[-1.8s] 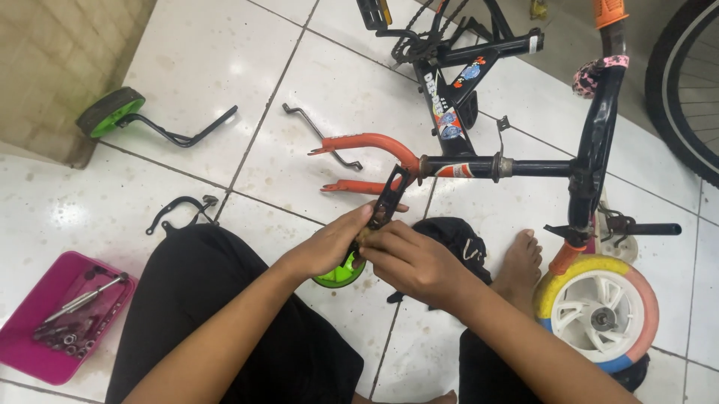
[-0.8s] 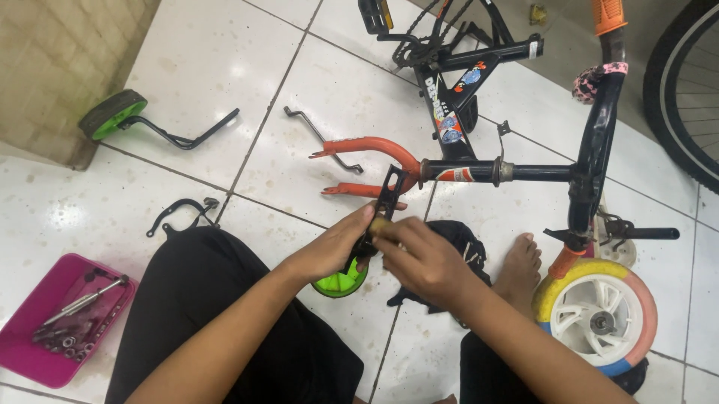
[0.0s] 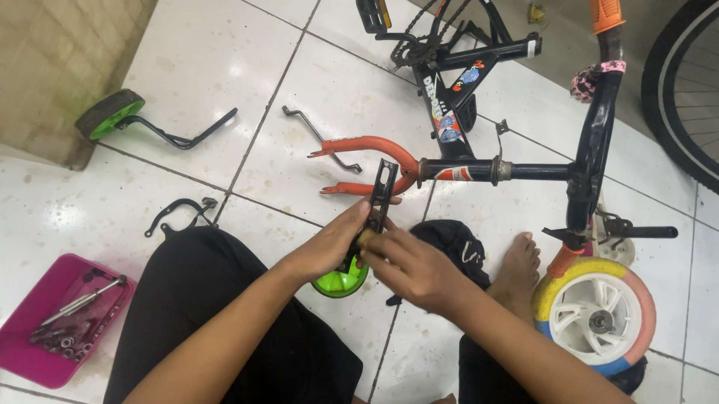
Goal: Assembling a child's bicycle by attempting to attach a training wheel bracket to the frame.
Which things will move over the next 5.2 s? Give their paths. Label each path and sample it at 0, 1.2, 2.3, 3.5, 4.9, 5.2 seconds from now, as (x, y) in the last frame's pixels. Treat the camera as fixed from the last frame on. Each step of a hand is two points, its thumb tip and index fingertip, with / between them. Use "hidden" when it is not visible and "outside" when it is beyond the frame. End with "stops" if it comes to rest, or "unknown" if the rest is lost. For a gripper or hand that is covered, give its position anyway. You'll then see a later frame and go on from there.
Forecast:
green training wheel with black bracket: (356, 246) (354, 243) (362, 250) (358, 246) (344, 239) (339, 240)
small yellow-brown sponge: (366, 238) (366, 235) (398, 199) (393, 210) (370, 211) (362, 210)
left hand: (366, 196)/(391, 195) (361, 192)/(389, 198) (373, 206)/(400, 215) (369, 205)/(394, 216) (353, 183)/(369, 187) (351, 181)/(372, 206)
right hand: (366, 257)/(358, 255) (372, 248)/(363, 249) (404, 206)/(396, 203) (395, 220)/(390, 223) (377, 209)/(374, 200) (367, 204)/(364, 195)

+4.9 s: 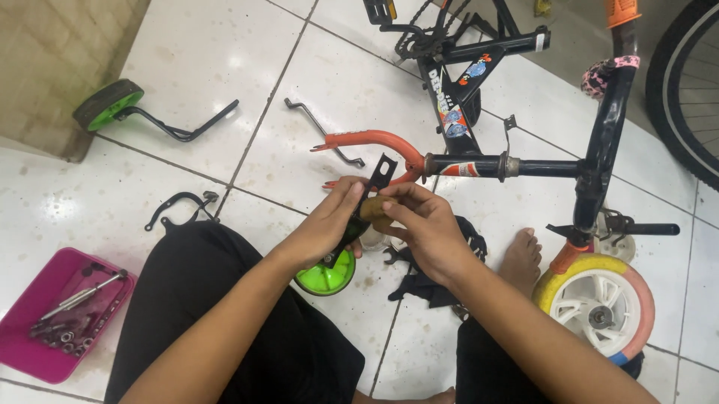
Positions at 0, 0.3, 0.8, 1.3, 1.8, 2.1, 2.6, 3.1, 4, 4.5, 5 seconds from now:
green training wheel with black bracket: (347, 236) (343, 236) (331, 224) (308, 225) (308, 222) (305, 222) (309, 220) stops
small yellow-brown sponge: (374, 208) (366, 206) (359, 190) (372, 232) stops
left hand: (357, 179)/(373, 183) (355, 177)/(375, 202) (342, 207)/(349, 234) (320, 186)/(329, 215) (316, 170)/(330, 212) (317, 167)/(331, 212) (322, 165)/(333, 212) (314, 156)/(338, 207) stops
right hand: (382, 205)/(378, 196) (371, 200)/(368, 191) (368, 187)/(364, 176) (378, 234)/(373, 229) (378, 240)/(371, 239) (375, 238)/(368, 237) (377, 241)/(370, 238) (380, 241)/(374, 239) (378, 238)/(372, 235) (380, 239)/(372, 229) (378, 244)/(373, 236)

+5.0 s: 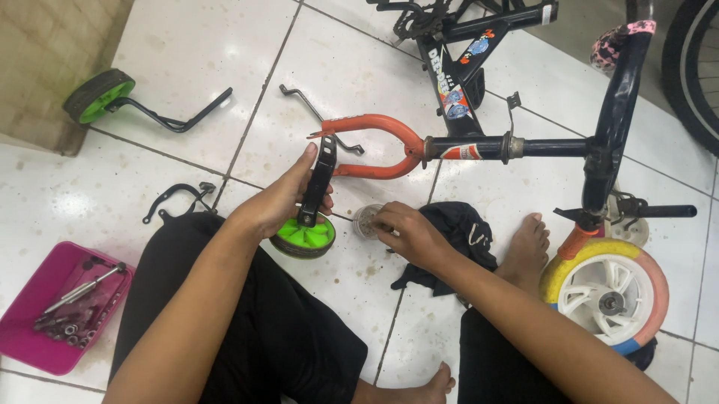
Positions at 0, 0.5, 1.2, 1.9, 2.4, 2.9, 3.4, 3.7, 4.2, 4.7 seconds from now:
green training wheel with black bracket: (309, 208) (310, 207) (310, 207) (309, 208) (310, 208) (310, 209) (311, 208) (316, 215) (344, 230) (345, 227)
small yellow-brown sponge: (375, 221) (377, 220) (377, 222) (378, 220) (379, 217) (383, 214) (380, 216) (388, 196) (358, 191) (359, 191)
left hand: (310, 142)/(334, 194) (310, 143)/(333, 194) (310, 143)/(335, 195) (313, 144)/(335, 194) (313, 145)/(335, 195) (314, 145)/(334, 193) (314, 145)/(335, 196) (325, 153)/(342, 204) (349, 164)/(374, 214) (338, 161)/(376, 204)
right hand: (379, 232)/(374, 225) (382, 227)/(373, 217) (375, 226)/(375, 222) (379, 227)/(376, 219) (378, 223)/(377, 220) (377, 226)/(375, 207) (374, 223)/(370, 211) (377, 204)/(376, 188) (357, 206)/(347, 192) (366, 205)/(356, 196)

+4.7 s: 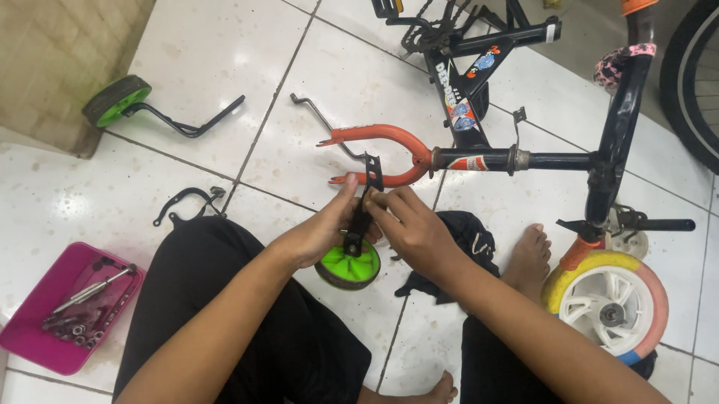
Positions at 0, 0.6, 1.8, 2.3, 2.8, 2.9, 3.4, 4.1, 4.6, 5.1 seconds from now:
left hand: (351, 169)/(385, 211) (351, 158)/(381, 194) (359, 165)/(369, 183) (353, 164)/(365, 185) (351, 164)/(364, 185) (355, 164)/(367, 187) (369, 167)/(372, 181) (362, 171)/(374, 188) (364, 171)/(376, 188) (369, 171)/(378, 188)
right hand: (376, 213)/(366, 204) (362, 235)/(352, 229) (358, 242)/(349, 237) (358, 251)/(345, 252) (360, 253)/(355, 253) (354, 246)/(348, 246) (367, 215)/(362, 213) (362, 232)/(360, 231) (367, 223)/(364, 223) (367, 220)/(365, 219)

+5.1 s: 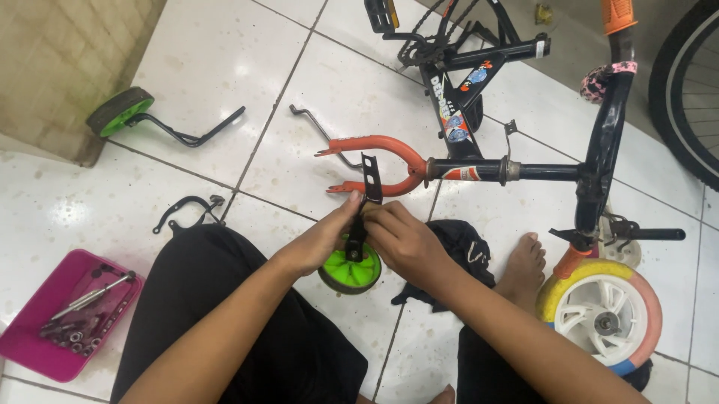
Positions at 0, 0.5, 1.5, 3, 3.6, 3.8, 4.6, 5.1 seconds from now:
green training wheel with black bracket: (356, 238) (355, 235) (350, 233) (355, 238) (353, 236) (355, 237) (334, 231) (354, 224)
small yellow-brown sponge: (370, 209) (364, 221) hidden (368, 210) (360, 231) (373, 205) (378, 246) (378, 246)
left hand: (365, 181)/(375, 197) (350, 176)/(374, 199) (355, 179)/(376, 196) (363, 185)/(380, 197) (359, 186)/(380, 201) (368, 184)/(382, 196) (356, 188)/(362, 227) (369, 237)/(369, 240)
right hand: (364, 228)/(361, 228) (362, 238)/(360, 239) (346, 256)/(351, 260) (366, 230)/(362, 228) (359, 248)/(360, 251) (366, 228)/(365, 227) (391, 231)/(385, 220) (380, 222)/(381, 209)

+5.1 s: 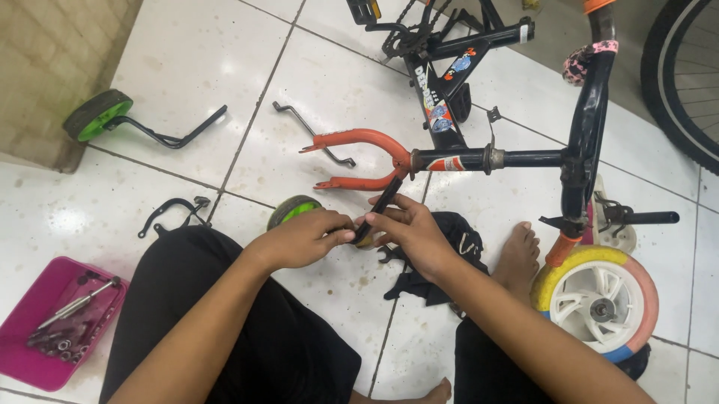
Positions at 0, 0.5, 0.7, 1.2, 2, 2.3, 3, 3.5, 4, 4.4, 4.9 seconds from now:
green training wheel with black bracket: (337, 219) (344, 221) (346, 227) (363, 254) (369, 268) (368, 279) (357, 282) (357, 277) (358, 272) stops
black cloth rag: (443, 256) (443, 256) (443, 268) (451, 268) (473, 270) (510, 294) (432, 297) (430, 286) (426, 298) (423, 311) (422, 295)
left hand: (352, 231)/(355, 235) (359, 227)/(355, 223) (359, 228)/(358, 223) (370, 219)/(386, 230) (379, 236)/(401, 238) (388, 234)/(418, 262) (390, 246)/(381, 292) (396, 244)/(378, 286) (395, 250)/(385, 287) stops
right hand: (362, 215)/(365, 202) (406, 233)/(411, 226) (418, 258)/(423, 218) (439, 252)/(437, 220) (463, 229)/(457, 221) (484, 238)/(477, 223) (423, 257)/(417, 229) (439, 249)/(428, 222) (442, 255)/(431, 232) (449, 251)/(438, 228) (450, 244)/(443, 225)

